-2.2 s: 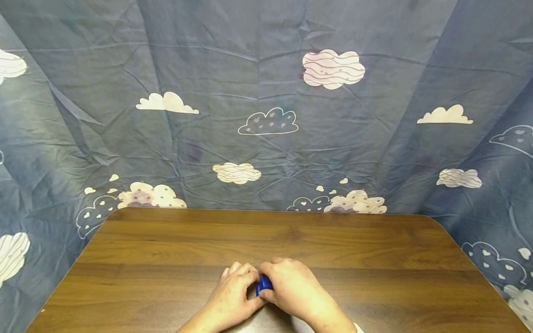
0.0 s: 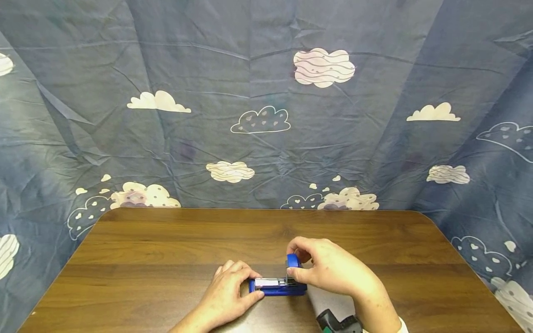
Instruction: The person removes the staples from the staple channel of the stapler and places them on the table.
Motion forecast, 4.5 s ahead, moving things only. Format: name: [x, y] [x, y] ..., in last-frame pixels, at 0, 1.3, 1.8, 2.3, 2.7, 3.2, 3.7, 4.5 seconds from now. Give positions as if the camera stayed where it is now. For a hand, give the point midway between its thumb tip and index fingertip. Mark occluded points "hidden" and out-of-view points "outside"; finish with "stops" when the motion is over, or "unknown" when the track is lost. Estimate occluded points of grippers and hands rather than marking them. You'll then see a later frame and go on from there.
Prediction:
blue stapler: [286, 285] [292, 287] [294, 289] [294, 291] [296, 291] [298, 288] [298, 286] [282, 290]
right hand: [295, 265] [323, 264] [332, 267] [337, 268] [342, 268] [346, 270] [342, 271] [299, 280]

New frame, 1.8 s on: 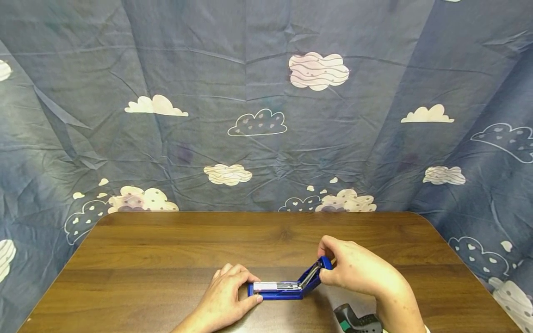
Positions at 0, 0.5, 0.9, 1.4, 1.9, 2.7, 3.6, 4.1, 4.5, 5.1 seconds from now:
blue stapler: [291, 290] [291, 292] [293, 291] [295, 289] [295, 288] [279, 292] [271, 293] stops
right hand: [330, 268] [334, 269] [340, 270] [344, 272] [340, 273] [297, 282] [288, 292] [287, 292] [285, 287] [280, 286]

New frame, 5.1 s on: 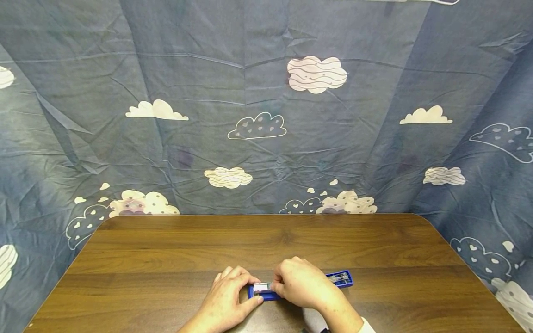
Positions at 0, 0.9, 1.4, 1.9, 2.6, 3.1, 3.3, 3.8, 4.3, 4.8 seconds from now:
blue stapler: [271, 296] [272, 296] [270, 296] [335, 279] [328, 281] [324, 282] [324, 282] [324, 282] [326, 282] [331, 281]
silver staple strip: [270, 286] [271, 286] [269, 286] [270, 308] [266, 322] stops
right hand: [282, 289] [286, 285] [284, 285] [286, 304] [282, 318] [279, 322] [279, 322] [280, 320] [280, 317] [276, 303]

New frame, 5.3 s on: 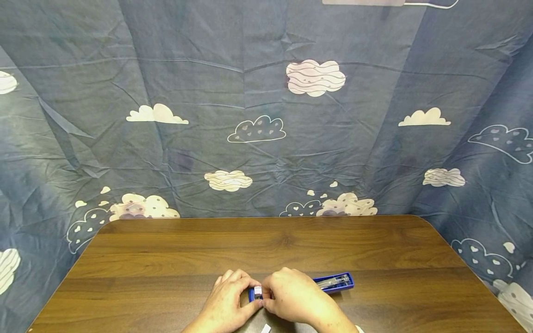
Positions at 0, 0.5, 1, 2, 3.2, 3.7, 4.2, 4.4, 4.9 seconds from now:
right hand: [274, 303] [272, 305] [271, 307] [270, 311] [280, 295] [278, 295] [277, 290] [276, 289] [271, 291]

